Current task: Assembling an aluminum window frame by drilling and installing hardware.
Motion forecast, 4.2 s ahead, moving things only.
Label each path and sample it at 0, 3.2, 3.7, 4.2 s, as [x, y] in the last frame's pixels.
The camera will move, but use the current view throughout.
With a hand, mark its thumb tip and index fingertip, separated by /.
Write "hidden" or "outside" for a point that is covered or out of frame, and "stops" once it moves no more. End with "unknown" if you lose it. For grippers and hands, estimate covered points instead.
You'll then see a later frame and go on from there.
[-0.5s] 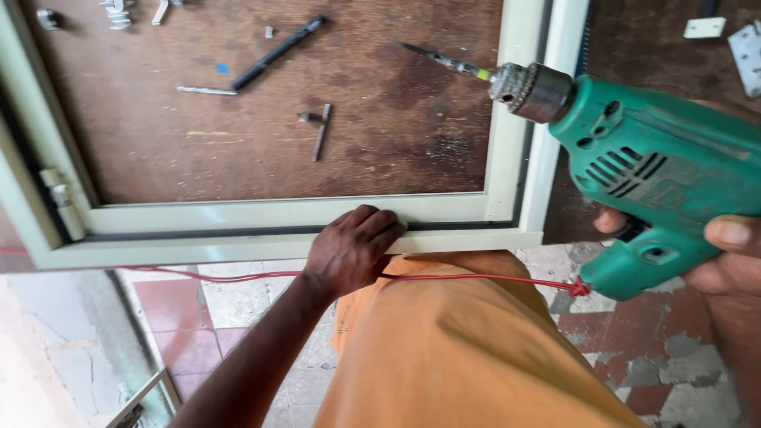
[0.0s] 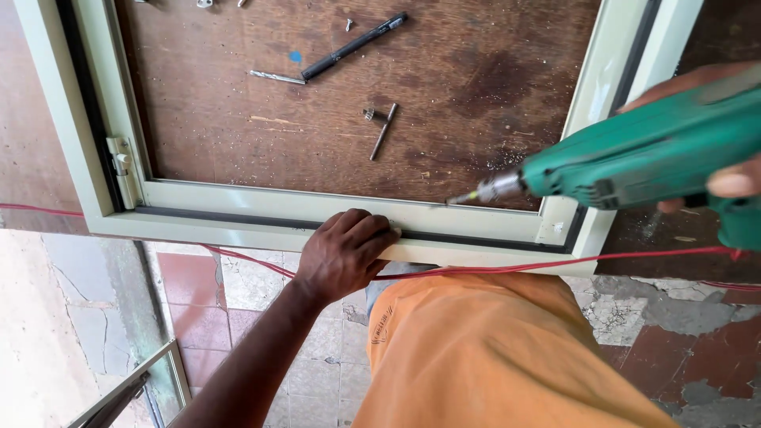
green electric drill: [648, 155] [521, 106] [554, 168] [598, 249]
cream aluminum window frame: [333, 224] [345, 235] [375, 247] [375, 247]
left hand: [386, 261]/[395, 233] [373, 247]/[381, 231] outside outside
right hand: [738, 173]/[667, 106] [574, 93]/[509, 83] unknown

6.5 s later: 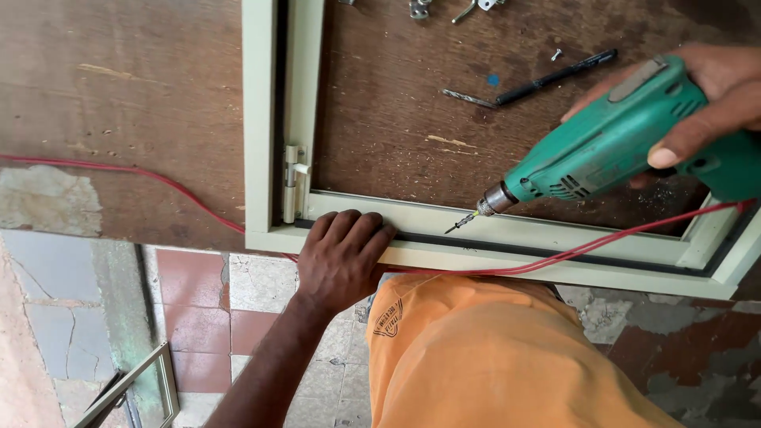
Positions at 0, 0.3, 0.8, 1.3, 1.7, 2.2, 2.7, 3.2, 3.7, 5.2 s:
green electric drill: [612, 140] [599, 124] [590, 112] [551, 95] [545, 92] [545, 104] [532, 121] [526, 128] [532, 147] hidden
left hand: [384, 253]/[389, 227] [388, 245]/[390, 223] [389, 238]/[392, 219] [384, 234]/[387, 217] [385, 235]/[387, 219] [391, 227]/[390, 217] [391, 229]/[389, 216] [389, 231]/[389, 220] [384, 261]/[396, 238] [642, 120]/[628, 98]
right hand: [643, 164]/[587, 109] [630, 150]/[565, 112] [617, 132]/[558, 104] [580, 115]/[526, 93] [576, 110]/[519, 94] [584, 122]/[509, 110] [571, 137]/[501, 123] [565, 147]/[494, 129] [578, 157]/[507, 135] unknown

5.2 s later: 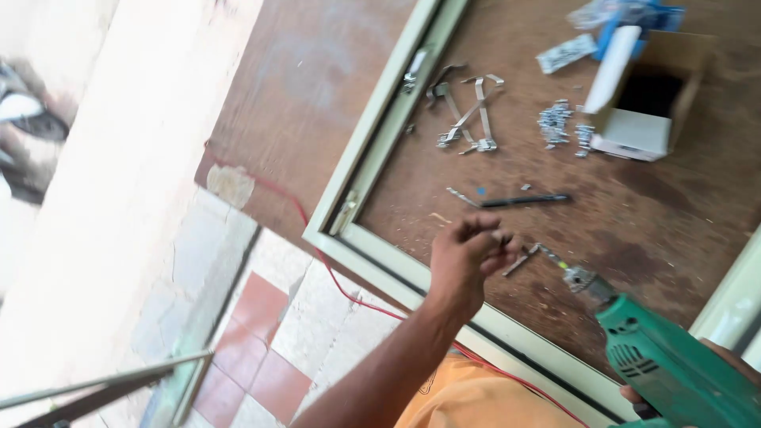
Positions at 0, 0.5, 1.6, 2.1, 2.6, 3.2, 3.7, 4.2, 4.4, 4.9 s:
green electric drill: hidden [491, 296] [416, 208] [394, 202] [392, 200] [385, 185] [383, 194] [387, 195] [385, 198] [380, 197]
cream aluminum window frame: [487, 327] [487, 327] [470, 349] [453, 349] [441, 347] [422, 333] [414, 319] [403, 312] [395, 307] [382, 298]
small metal screw: hidden [355, 230] [352, 257] [333, 260] [334, 263] [335, 265] stops
left hand: [502, 229]/[501, 216] [345, 228]/[344, 222] [338, 262]/[279, 259] [336, 263]/[278, 260] [334, 261]/[283, 258] [328, 261]/[281, 255] stops

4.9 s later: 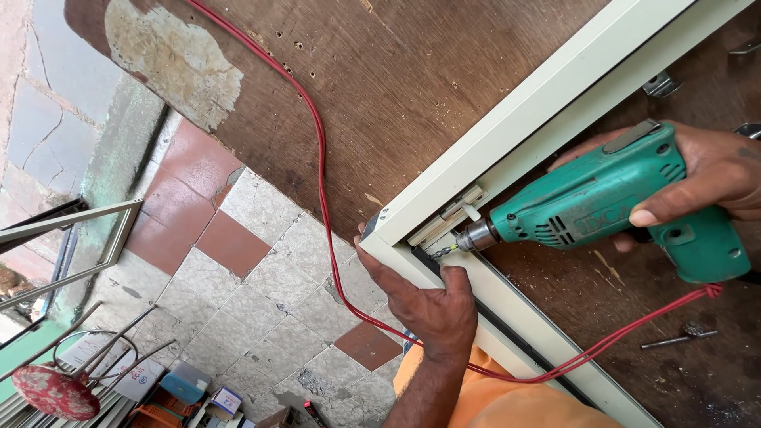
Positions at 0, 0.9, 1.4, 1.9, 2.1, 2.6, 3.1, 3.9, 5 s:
green electric drill: [601, 193] outside [407, 284] [415, 74] [445, 9] [259, 53] stops
cream aluminum window frame: [511, 333] outside [633, 400] [538, 297] [547, 345] outside outside outside outside
left hand: [446, 259]/[357, 234] [468, 322]/[378, 265] [400, 258]/[391, 182] [426, 89]/outside [444, 47]/outside [405, 216]/[440, 144] [363, 350]/[373, 224] [376, 319]/[390, 213] unknown
right hand: [638, 225]/[573, 176] outside outside/[641, 423] [571, 383]/[595, 360] outside/[609, 411] outside/[574, 411] [428, 260]/[448, 242] [472, 235]/[482, 229] outside

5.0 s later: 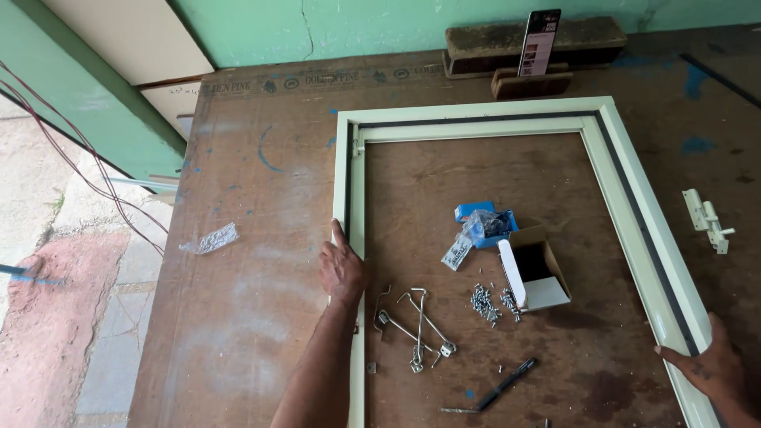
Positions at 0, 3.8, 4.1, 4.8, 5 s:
cream aluminum window frame: [505, 273] outside outside outside outside
right hand: [659, 350]/[719, 318] outside outside unknown

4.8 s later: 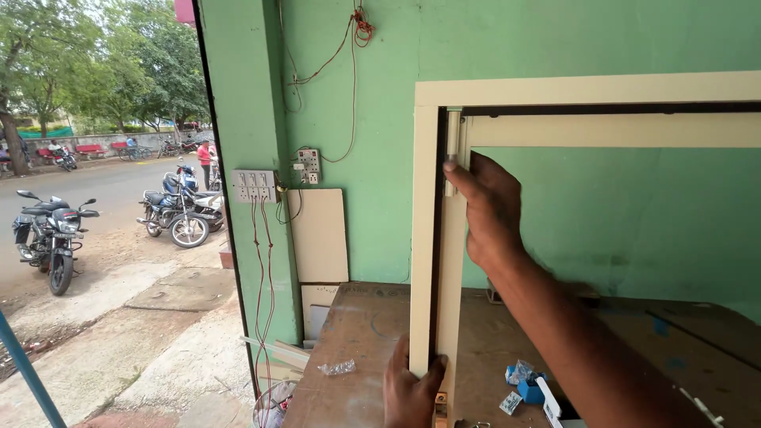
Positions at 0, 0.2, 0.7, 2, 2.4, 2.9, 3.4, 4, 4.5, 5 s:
cream aluminum window frame: [438, 256] [440, 258] [430, 249] [436, 352] [449, 347] [453, 360] [439, 353] [425, 324] [424, 248] [436, 233]
black marker pen: hidden hidden hidden outside outside outside outside outside [521, 365] [536, 167]
left hand: [441, 359]/[428, 341] [442, 357]/[428, 338] [435, 346]/[422, 322] [430, 315]/[421, 322] [441, 315]/[431, 313] [455, 320]/[446, 327] [444, 327]/[433, 332] [441, 335]/[432, 328] [440, 337]/[429, 323] [439, 349]/[428, 322]
right hand: [446, 172]/[446, 164] [458, 184]/[476, 166] [441, 163]/[443, 160] outside outside outside outside outside [533, 362]/[524, 344] [498, 142]/[508, 138]

